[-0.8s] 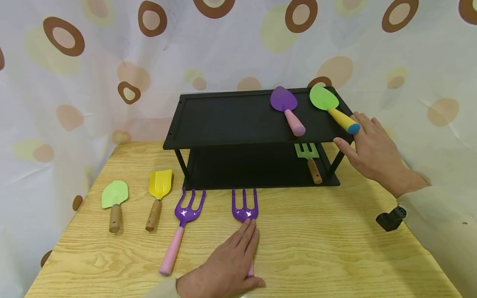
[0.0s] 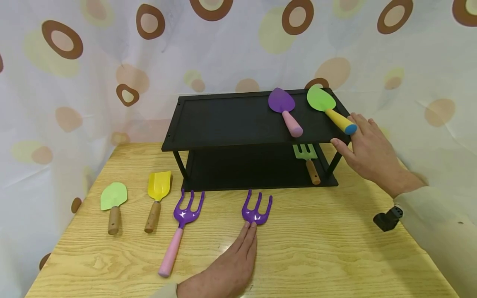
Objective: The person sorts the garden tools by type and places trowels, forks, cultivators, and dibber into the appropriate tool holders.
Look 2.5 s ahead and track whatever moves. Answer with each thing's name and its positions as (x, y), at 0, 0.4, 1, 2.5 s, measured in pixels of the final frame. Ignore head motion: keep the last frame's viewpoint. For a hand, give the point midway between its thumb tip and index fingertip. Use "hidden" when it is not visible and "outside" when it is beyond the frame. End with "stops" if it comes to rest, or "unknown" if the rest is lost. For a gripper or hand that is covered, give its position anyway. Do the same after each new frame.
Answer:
purple garden fork with pink handle: (253, 219) (256, 216) (259, 199) (264, 168)
left hand: (259, 245) (254, 233) (255, 216) (271, 181)

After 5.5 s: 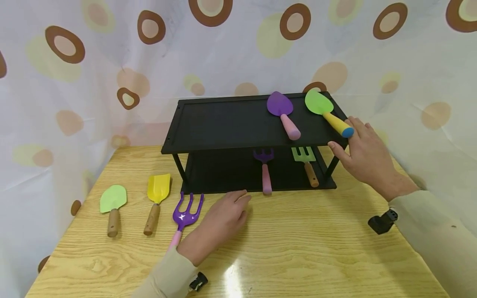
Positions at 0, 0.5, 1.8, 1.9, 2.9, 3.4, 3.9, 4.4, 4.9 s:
purple garden fork with pink handle: (180, 229) (180, 229) (183, 221) (184, 221) (186, 219) (192, 214) (205, 201) (213, 189) (220, 181)
left hand: (254, 201) (224, 220) (194, 236) (193, 236) (186, 235) (189, 234) (204, 216) (213, 205) (224, 196)

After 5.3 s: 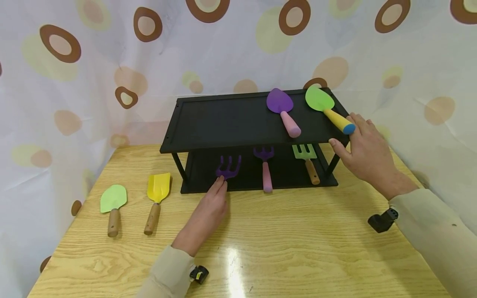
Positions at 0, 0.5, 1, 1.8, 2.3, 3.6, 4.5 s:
purple garden fork with pink handle: (226, 175) (225, 171) (226, 167) (226, 161) (225, 171) stops
left hand: (231, 188) (233, 182) (236, 180) (241, 175) (242, 175) (197, 201) (169, 205)

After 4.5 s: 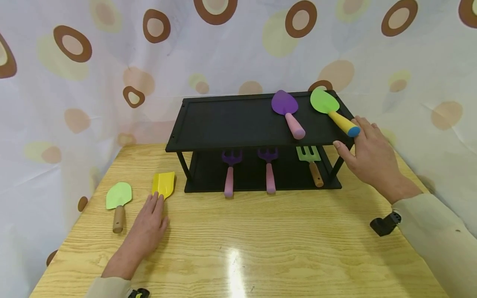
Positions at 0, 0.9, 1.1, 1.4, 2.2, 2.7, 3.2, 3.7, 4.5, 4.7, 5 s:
yellow shovel with wooden handle: (162, 194) (161, 195) (162, 195) (161, 195) (159, 181) (154, 170) (151, 154) (152, 141) (188, 122) (199, 119) (223, 118)
left hand: (173, 204) (169, 205) (169, 204) (169, 203) (168, 192) (163, 182) (160, 167) (162, 154) (196, 138) (207, 135) (231, 133)

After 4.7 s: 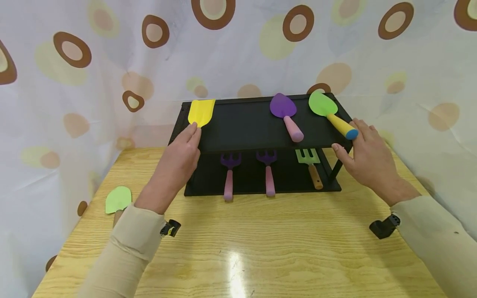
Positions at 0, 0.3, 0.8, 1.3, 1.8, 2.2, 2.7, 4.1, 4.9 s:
yellow shovel with wooden handle: (198, 123) (222, 122) (236, 121) (241, 119) stops
left hand: (206, 139) (229, 137) (244, 135) (250, 133) (256, 132) (251, 126) (230, 137) (154, 185) (134, 206)

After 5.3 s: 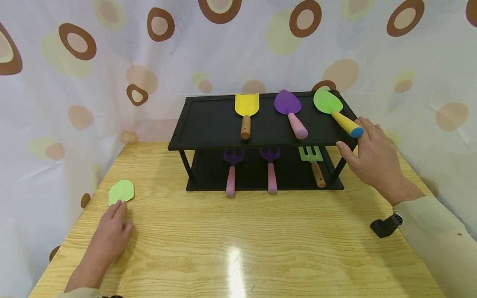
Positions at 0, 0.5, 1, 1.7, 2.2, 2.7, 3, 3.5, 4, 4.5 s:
light green trowel with wooden handle: (121, 199) (120, 199) (119, 200) (122, 194) (127, 183) (132, 165) (136, 152) (149, 132) (181, 117) (194, 116)
left hand: (138, 208) (138, 208) (133, 208) (137, 204) (139, 193) (143, 178) (146, 167) (157, 148) (187, 134) (204, 131)

